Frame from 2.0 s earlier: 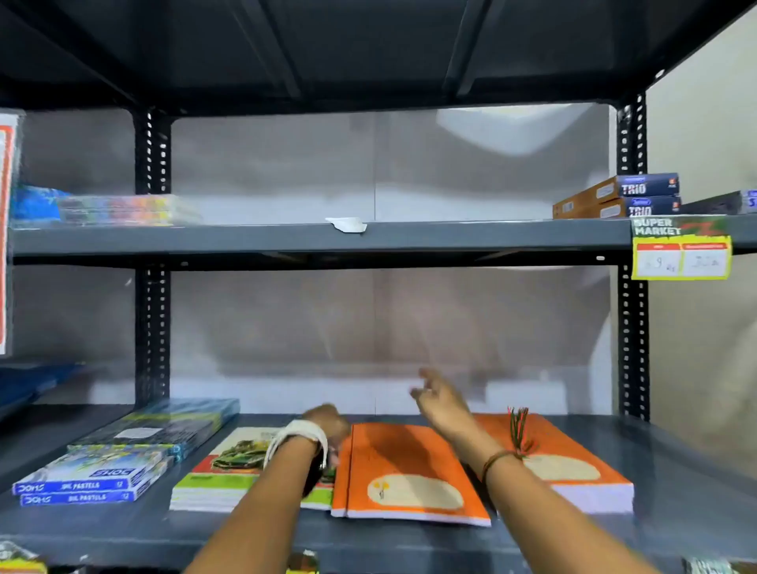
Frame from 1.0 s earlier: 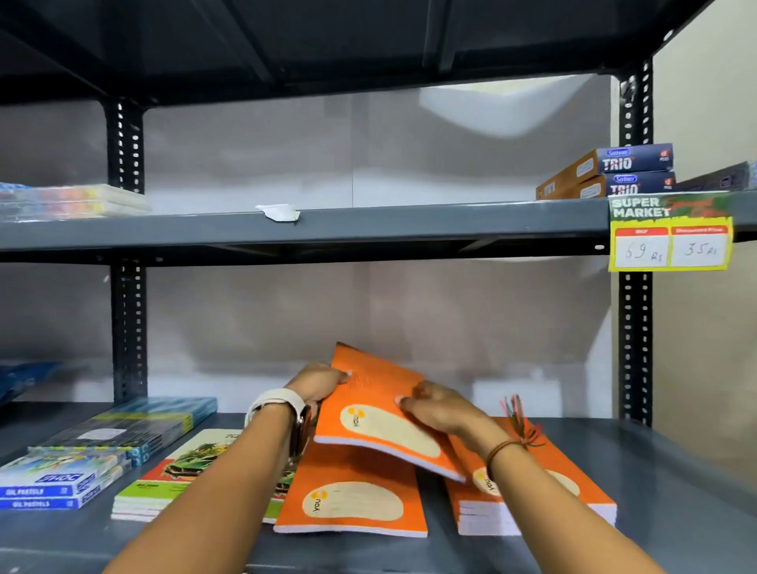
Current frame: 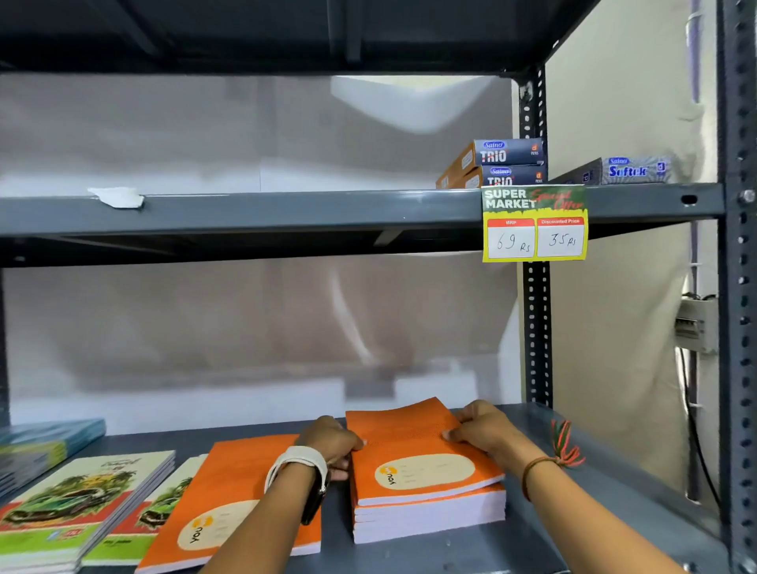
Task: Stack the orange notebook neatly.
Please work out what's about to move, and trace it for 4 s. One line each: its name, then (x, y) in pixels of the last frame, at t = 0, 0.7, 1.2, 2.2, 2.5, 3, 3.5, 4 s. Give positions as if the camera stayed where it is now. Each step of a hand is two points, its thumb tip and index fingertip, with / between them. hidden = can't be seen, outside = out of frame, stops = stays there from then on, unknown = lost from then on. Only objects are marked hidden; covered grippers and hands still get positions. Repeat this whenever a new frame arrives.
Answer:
orange notebook: (240, 497) (240, 497) (240, 497) (278, 488) (278, 453) (391, 418) (417, 444) (415, 445)
left hand: (366, 445)/(355, 446) (363, 443)/(357, 444) (365, 443)/(356, 443) (231, 465)/(221, 472) (238, 429)/(242, 424) (333, 408)/(334, 411) (363, 430)/(353, 434) (363, 428)/(361, 440)
right hand: (439, 437)/(451, 429) (439, 439)/(456, 437) (441, 442)/(462, 432) (262, 477)/(309, 463) (273, 439)/(306, 447) (427, 401)/(430, 392) (449, 433)/(455, 429) (446, 436)/(454, 433)

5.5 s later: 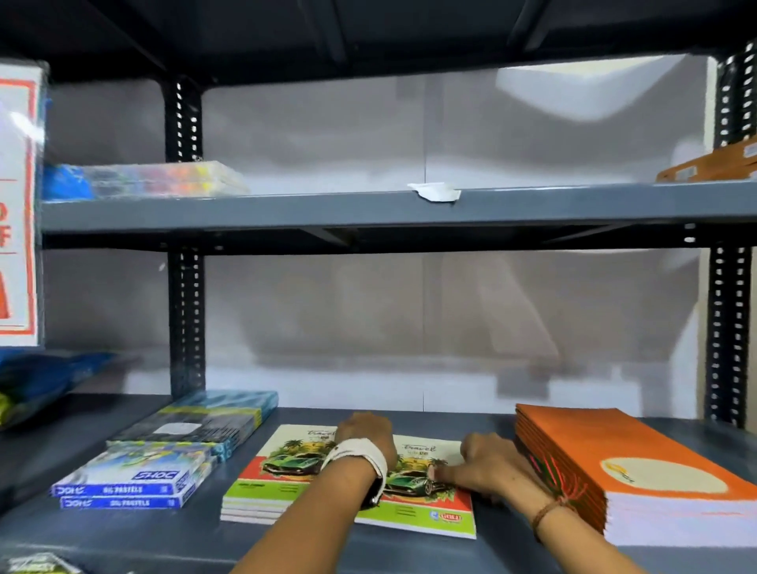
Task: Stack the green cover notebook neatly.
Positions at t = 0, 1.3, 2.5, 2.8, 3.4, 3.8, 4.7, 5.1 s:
green car-cover notebook: (416, 480) (398, 464) (273, 461) (279, 459) stops
green car-cover notebook: hidden (403, 487) (403, 487) (403, 487) (407, 477) (412, 470) (414, 427) (321, 418)
left hand: (385, 449)/(374, 437) (397, 442)/(371, 438) (254, 447)/(243, 457) (256, 443)/(243, 446) (370, 448)/(364, 438) (377, 448)/(367, 443) (379, 417)/(360, 420) (297, 414)/(276, 429)
right hand: (427, 468)/(463, 470) (441, 455)/(457, 433) (341, 459)/(349, 446) (341, 456)/(351, 444) (444, 449)/(470, 457) (438, 450)/(459, 447) (453, 410)/(455, 396) (375, 405)/(380, 390)

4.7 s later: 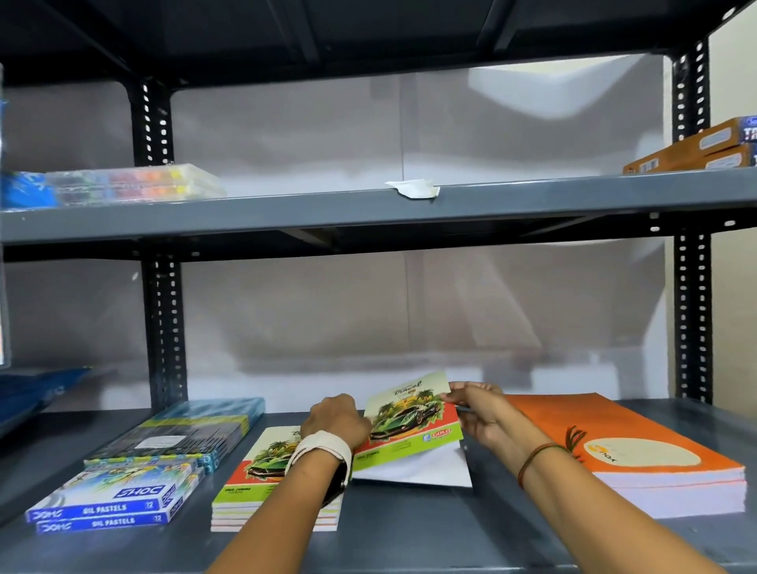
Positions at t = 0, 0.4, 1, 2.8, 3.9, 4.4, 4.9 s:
green car-cover notebook: (405, 424) (317, 421) (284, 453) (292, 457) (280, 460) (285, 458) (288, 457)
stack of green car-cover notebooks: (266, 486) (266, 486) (266, 486) (284, 484) (271, 491) (280, 487) (284, 485)
left hand: (368, 417)/(350, 421) (286, 419)/(265, 436) (249, 449)/(236, 460) (242, 420)/(257, 429) (250, 538)/(255, 496) (253, 530)/(254, 500) (251, 529)/(257, 496)
right hand: (441, 405)/(443, 390) (364, 405)/(369, 390) (329, 446)/(339, 441) (359, 400)/(319, 442) (296, 534)/(316, 510) (305, 519)/(324, 495) (309, 517)/(326, 496)

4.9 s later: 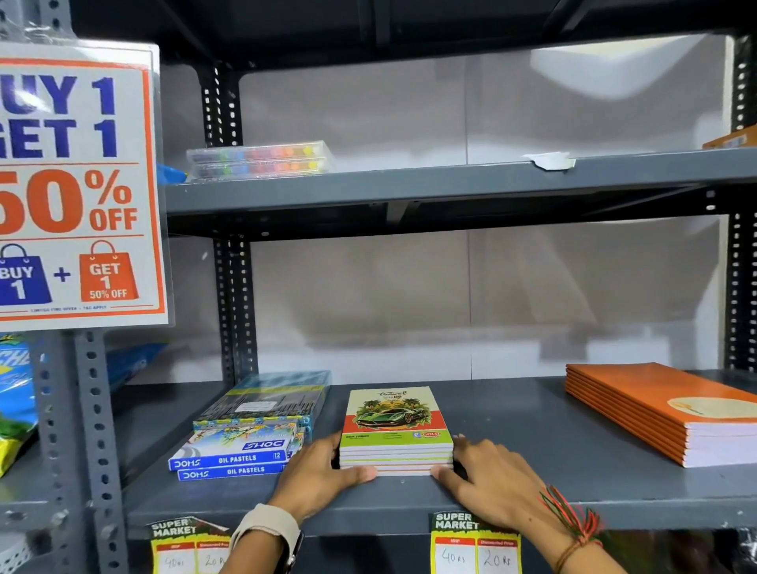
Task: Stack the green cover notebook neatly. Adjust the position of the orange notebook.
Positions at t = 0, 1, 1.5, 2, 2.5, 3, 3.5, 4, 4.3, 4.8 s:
orange notebook: (669, 391) (669, 391) (669, 391) (669, 391) (669, 391) (669, 391) (669, 391) (665, 404) (662, 398) (690, 393)
stack of orange notebooks: (667, 415) (667, 415) (667, 415) (667, 415) (667, 415) (667, 415) (667, 415) (668, 431) (664, 427) (686, 420)
left hand: (379, 474)/(372, 449) (380, 458)/(372, 448) (383, 472)/(374, 448) (385, 478)/(375, 450) (402, 373)/(367, 359) (578, 364)/(561, 372) (563, 349)/(595, 367) (567, 351)/(567, 368) (574, 352)/(572, 377) (613, 367)/(665, 393)
right hand: (433, 463)/(435, 448) (426, 457)/(428, 442) (426, 462)/(434, 448) (426, 461)/(432, 444) (461, 416)/(482, 395) (690, 326)/(690, 326) (698, 347)/(672, 374) (663, 344)/(642, 369) (675, 346)/(654, 371) (731, 357)/(710, 387)

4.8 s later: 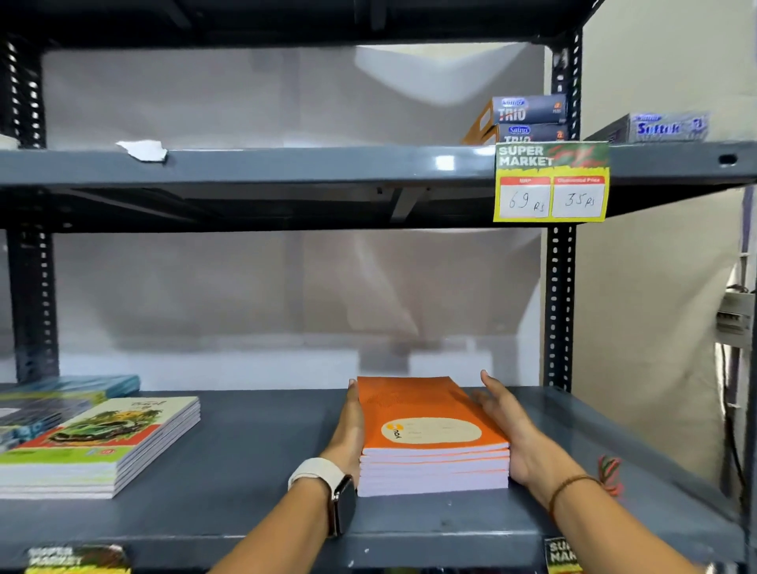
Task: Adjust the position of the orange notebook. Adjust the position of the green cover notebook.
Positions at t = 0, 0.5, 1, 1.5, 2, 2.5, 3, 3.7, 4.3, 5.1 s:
green car-cover notebook: (101, 428) (101, 428) (101, 428) (101, 428) (101, 428) (101, 428) (101, 428) (97, 428) (210, 427) (231, 429)
stack of green car-cover notebooks: (102, 451) (102, 451) (102, 451) (102, 451) (102, 451) (102, 451) (102, 451) (95, 454) (208, 452) (227, 452)
left hand: (355, 381)/(403, 410) (356, 378)/(405, 408) (354, 388)/(403, 413) (351, 390)/(400, 412) (343, 377)/(366, 392) (247, 314)/(251, 325) (54, 343)/(74, 358) (64, 381)/(107, 403) (175, 379)/(214, 404) (189, 382)/(222, 404)
right hand: (474, 374)/(454, 405) (478, 371)/(464, 400) (482, 375)/(460, 411) (484, 370)/(450, 402) (464, 344)/(470, 360) (329, 301)/(335, 317) (183, 345)/(198, 366) (166, 372)/(149, 411) (263, 370)/(252, 412) (284, 374)/(287, 412)

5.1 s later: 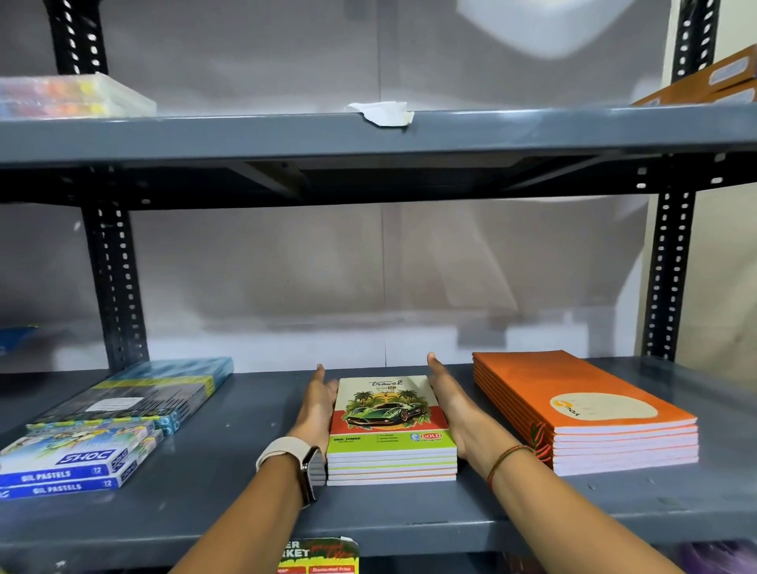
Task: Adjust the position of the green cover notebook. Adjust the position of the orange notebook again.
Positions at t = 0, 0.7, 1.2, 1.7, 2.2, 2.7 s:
orange notebook: (570, 388) (570, 388) (566, 389) (560, 393) (524, 392) (514, 394)
stack of orange notebooks: (574, 415) (574, 415) (574, 419) (568, 424) (529, 423) (519, 424)
left hand: (324, 366)/(347, 386) (378, 293)/(369, 303) (520, 353)/(516, 365) (530, 385)/(510, 375) (487, 382)/(463, 374) (476, 388)/(474, 394)
right hand: (424, 355)/(415, 392) (500, 287)/(484, 305) (638, 334)/(622, 364) (612, 351)/(590, 382) (572, 354)/(557, 387) (559, 354)/(542, 387)

